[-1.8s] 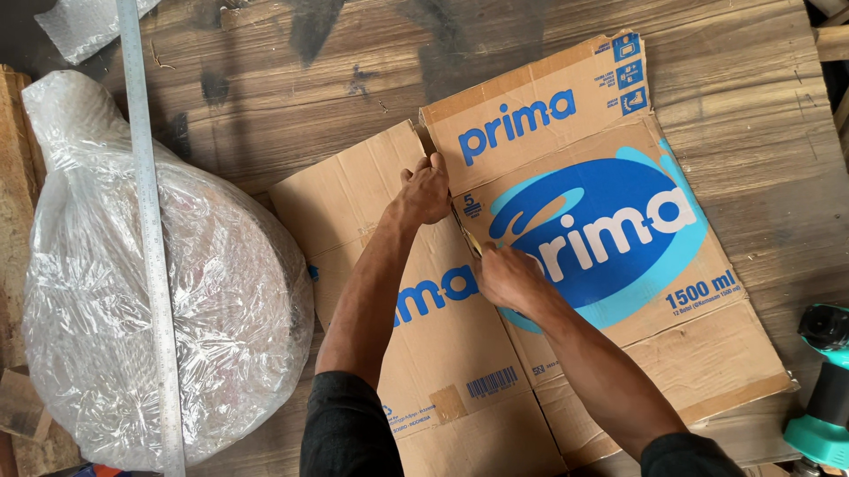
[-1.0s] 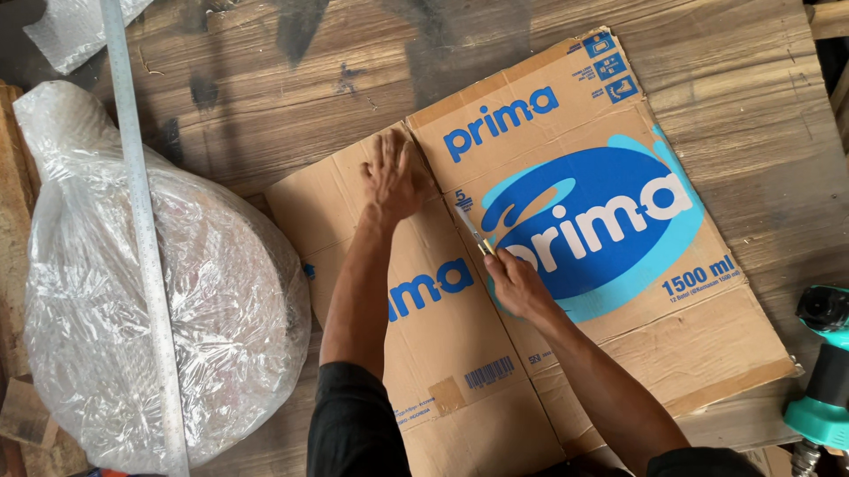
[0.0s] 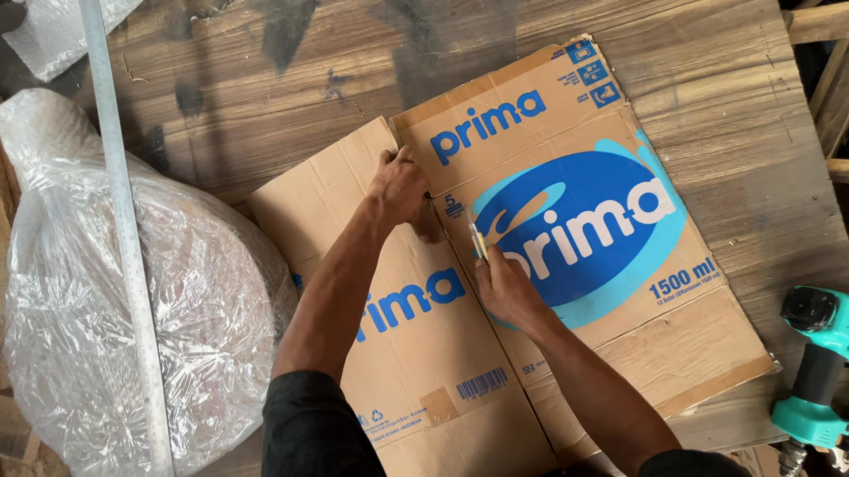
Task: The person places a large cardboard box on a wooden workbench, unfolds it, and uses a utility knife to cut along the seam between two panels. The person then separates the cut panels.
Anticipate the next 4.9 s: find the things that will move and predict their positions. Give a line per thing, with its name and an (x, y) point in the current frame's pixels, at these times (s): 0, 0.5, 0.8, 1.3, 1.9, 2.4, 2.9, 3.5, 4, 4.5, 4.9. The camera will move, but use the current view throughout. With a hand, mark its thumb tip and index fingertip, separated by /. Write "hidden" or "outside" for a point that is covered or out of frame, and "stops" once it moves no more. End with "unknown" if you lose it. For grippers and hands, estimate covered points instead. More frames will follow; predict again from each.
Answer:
yellow utility knife: (480, 245) (441, 217) (451, 228) (464, 245) (465, 241) (471, 244) (479, 244) (479, 247) (460, 248) (455, 238) (470, 266)
left hand: (420, 197)/(420, 188) (425, 191)/(421, 194) (432, 197)/(424, 194) (431, 196)/(424, 191) (428, 218)/(424, 205) (432, 228)/(427, 204) (433, 228)/(430, 204) (427, 228)/(425, 205) (425, 213)/(431, 203) (429, 205)/(432, 206) (441, 212)/(445, 213)
right hand: (480, 259)/(481, 270) (452, 238)/(457, 226) (464, 247)/(468, 244) (472, 261)/(478, 266) (471, 254)/(477, 267) (470, 259)/(476, 271) (481, 259)/(475, 264) (478, 264)/(477, 262) (466, 269)/(468, 258) (470, 265)/(468, 249) (493, 294)/(486, 281)

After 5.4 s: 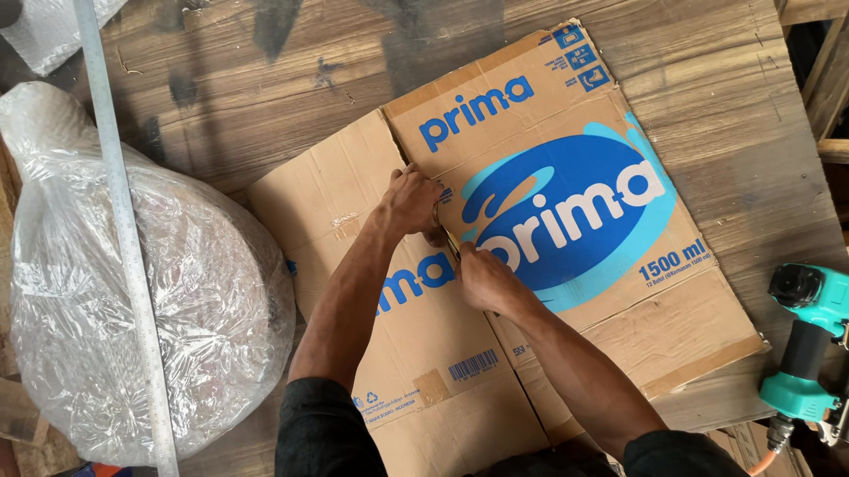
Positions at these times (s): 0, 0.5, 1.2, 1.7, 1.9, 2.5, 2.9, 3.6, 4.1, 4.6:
yellow utility knife: (454, 244) (460, 255) (467, 258) (478, 273) (472, 265) (485, 279) (490, 283) (492, 297) (494, 302) (506, 303)
left hand: (434, 218)/(432, 207) (450, 230)/(441, 215) (453, 229)/(449, 225) (456, 232)/(452, 232) (454, 254)/(453, 234) (459, 232)/(459, 229) (458, 238)/(458, 235) (457, 245)/(456, 245) (469, 266)/(468, 273) (465, 251)/(467, 257)
right hand: (466, 270)/(465, 258) (469, 278)/(473, 266) (477, 281)/(482, 276) (489, 293)/(494, 285) (478, 286)/(484, 277) (495, 304)/(500, 291) (500, 315)/(503, 306) (504, 333)/(503, 318) (505, 332)/(506, 315) (513, 323)/(517, 315)

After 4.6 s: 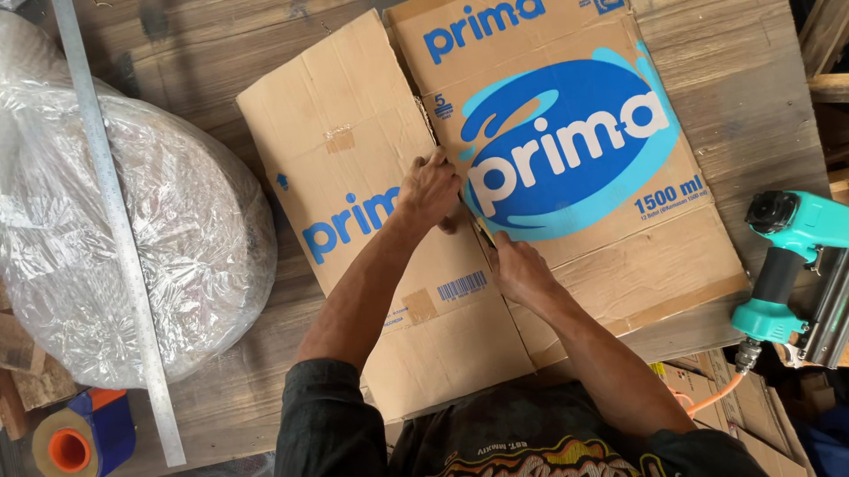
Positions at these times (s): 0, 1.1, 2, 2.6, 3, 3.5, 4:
Prima cardboard box: (480, 186) (481, 185) (479, 190) (483, 191) (485, 189) (491, 170) (501, 132)
yellow utility knife: (486, 233) (487, 247) (506, 295) (522, 326) (543, 313) (711, 181) outside
left hand: (448, 186)/(449, 192) (446, 195)/(454, 191) (456, 240)/(452, 190) (472, 247)/(460, 180) (466, 223)/(463, 153) (413, 160)/(380, 73) (249, 227)/(203, 174)
right hand: (492, 251)/(497, 246) (502, 277)/(501, 273) (526, 318)/(521, 316) (527, 355)/(537, 351) (521, 347)/(555, 324) (655, 210)/(700, 211) outside

